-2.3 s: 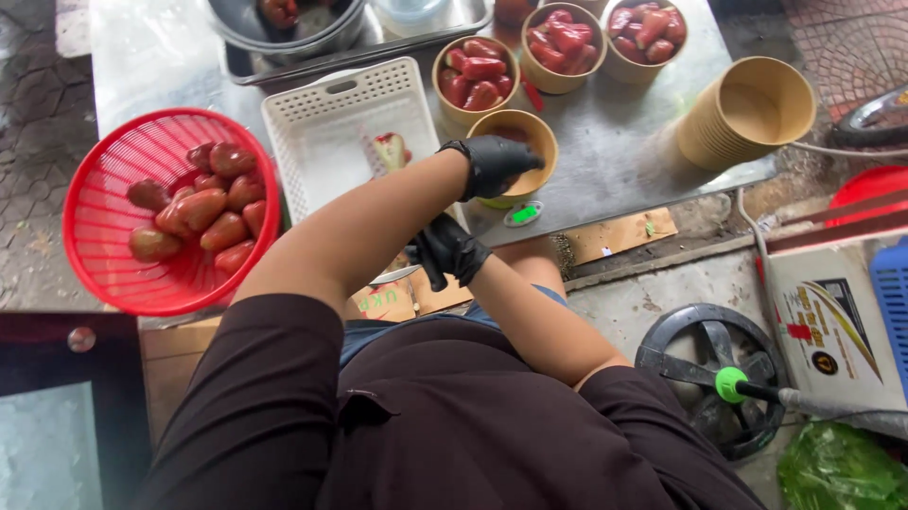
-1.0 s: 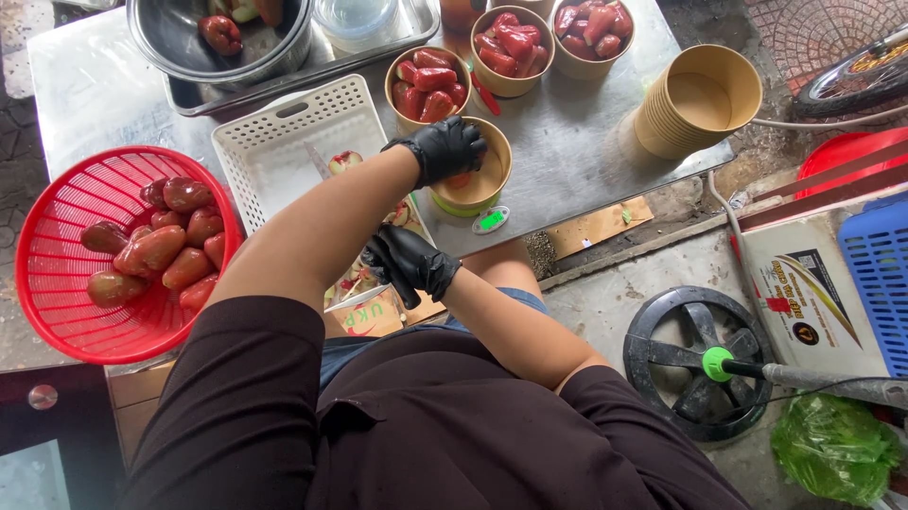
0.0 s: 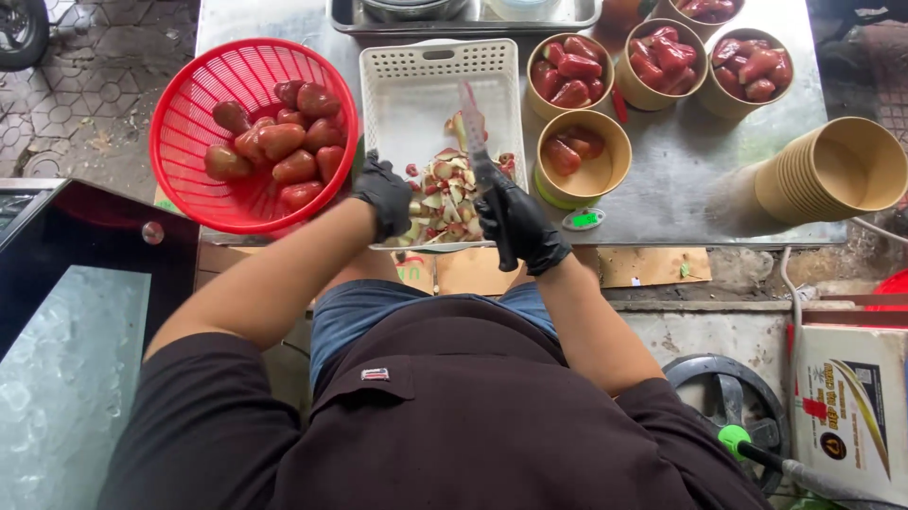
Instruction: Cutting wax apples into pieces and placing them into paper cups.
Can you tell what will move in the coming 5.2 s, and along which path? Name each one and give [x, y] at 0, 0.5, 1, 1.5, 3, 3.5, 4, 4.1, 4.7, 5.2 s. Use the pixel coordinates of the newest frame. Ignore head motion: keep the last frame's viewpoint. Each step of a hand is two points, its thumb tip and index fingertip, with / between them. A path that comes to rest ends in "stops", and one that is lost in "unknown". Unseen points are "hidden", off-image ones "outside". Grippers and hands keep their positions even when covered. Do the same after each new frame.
kitchen knife with black handle: [484, 173] [493, 165] [458, 160] [426, 182] [421, 153] [470, 136] [477, 217] [475, 220] [488, 208] [498, 188]
red wax apple wedge: hidden [415, 172] [404, 127] [416, 131] [434, 168] [441, 171] [484, 167] [493, 166] [546, 162] [546, 162]
left hand: [399, 220]/[393, 198] [409, 187]/[408, 169] [391, 111]/[422, 101] [394, 116]/[420, 91] [437, 152]/[452, 124] [429, 159]/[441, 142] [589, 169]/[609, 169] [585, 179]/[600, 188] [580, 156]/[594, 145] [466, 121]/[451, 105]
right hand: [497, 172]/[482, 185] [502, 178]/[497, 147] [477, 209]/[472, 161] [454, 225]/[454, 172] [449, 189]/[451, 139] [489, 160]/[465, 163] [479, 181]/[472, 203] [478, 182]/[471, 203] [495, 179]/[480, 210] [513, 184]/[494, 215]

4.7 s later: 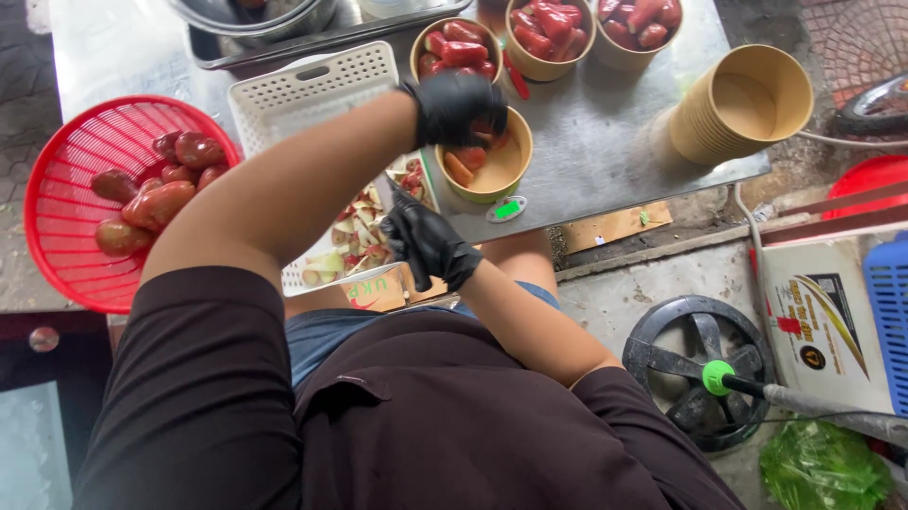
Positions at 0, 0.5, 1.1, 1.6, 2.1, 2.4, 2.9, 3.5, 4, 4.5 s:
kitchen knife with black handle: [402, 220] [401, 200] [341, 188] [335, 172] [345, 176] [336, 190] [313, 232] [304, 192] [367, 145] [381, 205]
cut wax apple piece: [359, 139] [355, 142] [292, 131] [314, 158] [316, 192] [309, 184] [295, 173] [316, 177] [332, 184] [505, 145]
left hand: [476, 146]/[486, 132] [361, 135]/[343, 121] [244, 98]/[281, 84] [267, 132]/[319, 121] [287, 159]/[321, 136] [292, 164]/[324, 144] [295, 155]/[303, 142] [314, 172]/[323, 155] [318, 170]/[334, 148] [502, 152]/[494, 145]
right hand: [400, 190]/[394, 224] [416, 192]/[404, 228] [368, 226]/[353, 191] [346, 195]/[348, 145] [374, 177]/[347, 204] [368, 196]/[355, 228] [350, 267]/[335, 213] [341, 225]/[326, 172] [379, 162]/[369, 157] [389, 197]/[381, 213]

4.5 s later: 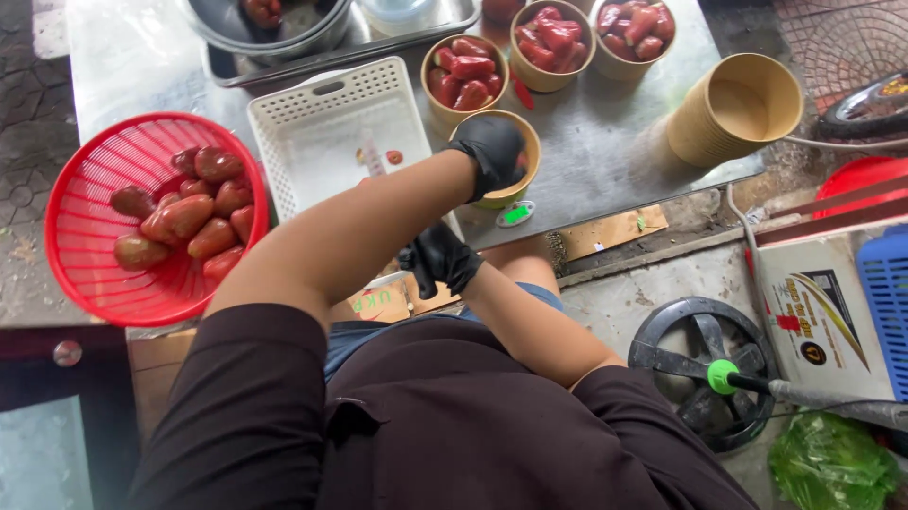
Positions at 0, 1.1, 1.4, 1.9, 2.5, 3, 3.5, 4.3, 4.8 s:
kitchen knife with black handle: [397, 220] [357, 205] [338, 231] [332, 216] [324, 182] [391, 183] [381, 186] [405, 190] [416, 168]
cut wax apple piece: [519, 160] [469, 187] stops
red wax apple wedge: hidden [316, 178] [310, 179] [324, 180] [344, 194] [298, 193] [362, 187] [475, 177] [475, 177]
left hand: [515, 168]/[508, 161] [274, 153]/[317, 129] [255, 172]/[309, 139] [296, 169]/[323, 145] [310, 181]/[338, 161] [288, 180]/[305, 153] [518, 170]/[521, 166] [356, 144]/[354, 116] [405, 250]/[406, 234]
right hand: [406, 211]/[397, 227] [384, 236]/[381, 185] [374, 263]/[364, 209] [365, 246]/[355, 196] [354, 212]/[340, 166] [403, 177]/[403, 211] [407, 214]/[396, 219] [417, 186]/[418, 208] [434, 168]/[423, 196]

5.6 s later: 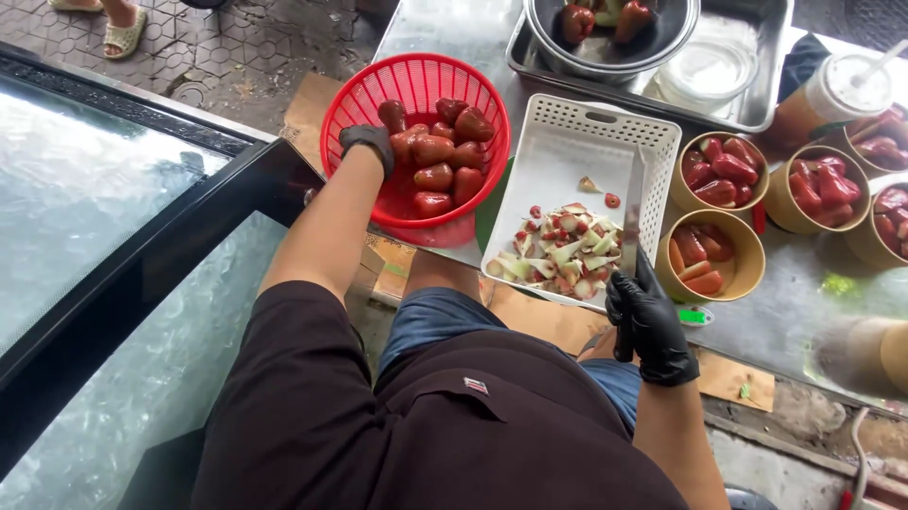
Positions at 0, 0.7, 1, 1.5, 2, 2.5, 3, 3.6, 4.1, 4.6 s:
kitchen knife with black handle: [629, 255] [547, 240] [569, 229] [580, 208] [601, 228] [589, 237] [564, 231] [556, 209] [550, 201] [581, 209]
brownish-red wax apple: [418, 167] [488, 187] [550, 221] [559, 231] [548, 204] [542, 194] [552, 209] [559, 213] [556, 207] [502, 195]
left hand: [384, 155]/[375, 142] [503, 217]/[492, 153] [569, 249]/[567, 195] [580, 259]/[576, 214] [531, 181]/[559, 188] [520, 171]/[543, 170] [531, 178]/[558, 198] [536, 181]/[569, 204] [543, 188]/[572, 200] [468, 159]/[510, 158]
right hand: [615, 276]/[621, 238] [556, 288]/[574, 235] [571, 277]/[610, 223] [584, 257]/[605, 220] [617, 243]/[594, 252] [600, 266]/[585, 232] [573, 275]/[575, 230] [561, 244]/[580, 205] [566, 233]/[569, 198] [593, 202]/[566, 212]

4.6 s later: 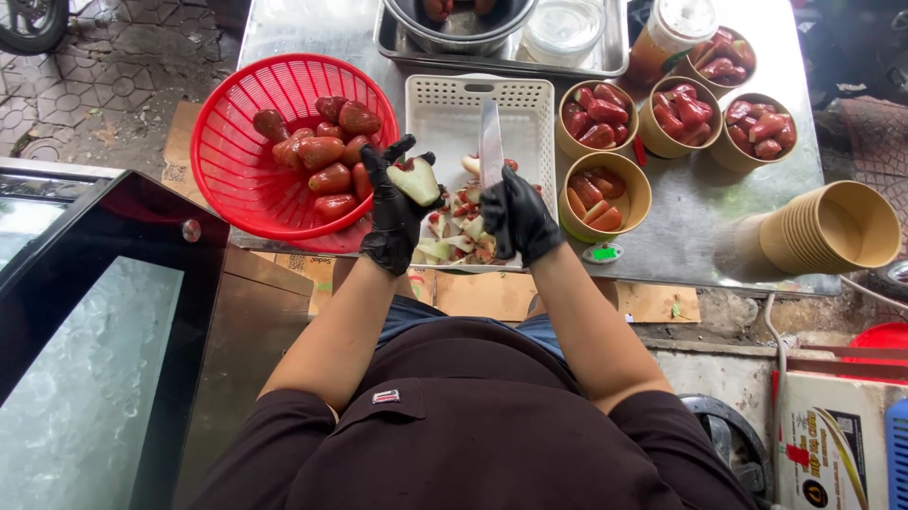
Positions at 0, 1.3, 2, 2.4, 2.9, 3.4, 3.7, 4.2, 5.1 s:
kitchen knife with black handle: [492, 177] [488, 192] [439, 183] [504, 185] [500, 236] [497, 233] [520, 223] [513, 215] [470, 208]
brownish-red wax apple: [413, 180] [414, 178] [431, 191] [430, 197] [626, 183] [609, 185] [599, 186] stops
red wax apple wedge: hidden [466, 191] [466, 191] [466, 191] [466, 191] [466, 191] [466, 191] [462, 187] [459, 162]
left hand: [368, 150]/[411, 142] [402, 166]/[420, 151] [424, 173]/[448, 150] [420, 176]/[445, 162] [634, 189]/[630, 187] [633, 198]/[636, 179] [532, 98]/[529, 82] [456, 207]/[430, 191] [440, 152]/[454, 153]
right hand: [502, 167]/[479, 183] [493, 188]/[479, 194] [457, 218]/[460, 175] [512, 192]/[491, 192] [512, 219]/[497, 234] [507, 222]/[490, 235] [529, 222]/[509, 252] [521, 219]/[501, 250] [481, 246]/[493, 200]

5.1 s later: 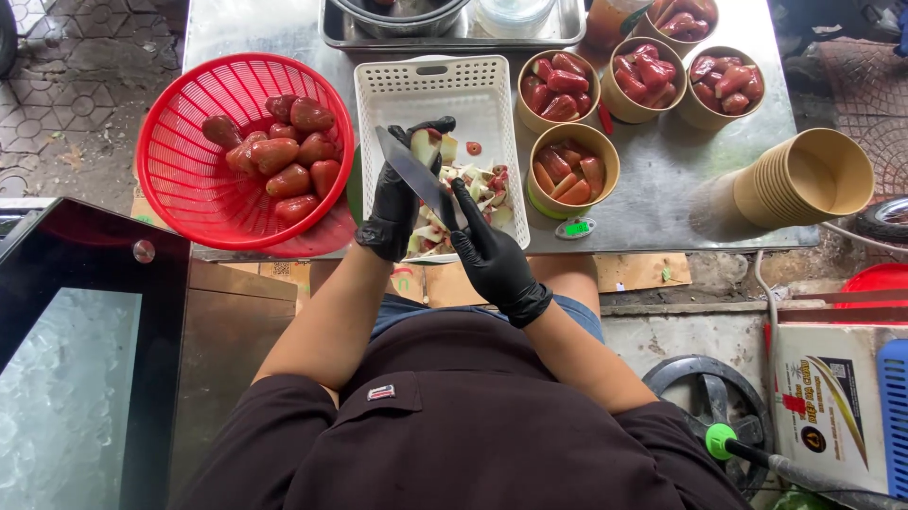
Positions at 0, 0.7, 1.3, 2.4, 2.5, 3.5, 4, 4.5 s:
kitchen knife with black handle: [436, 195] [446, 160] [469, 199] [501, 195] [501, 184] [447, 178] [446, 165] [464, 151]
red wax apple wedge: [424, 149] [438, 170] [485, 117] [577, 159] stops
wax apple half: [447, 147] [447, 147] [447, 147] [447, 147] [433, 139] [406, 125] [436, 152] [422, 159]
left hand: [406, 141]/[421, 140] [427, 159]/[448, 154] [474, 92]/[494, 83] [426, 128]/[406, 129] [422, 152]/[412, 142] [373, 70]/[416, 84] [402, 100]/[462, 121] [399, 134]/[424, 137]
right hand: [453, 233]/[458, 184] [460, 189]/[463, 151] [480, 186]/[471, 222] [512, 193]/[494, 217] [513, 187]/[490, 213] [467, 208]/[449, 171] [451, 193]/[467, 143] [476, 165]/[467, 150]

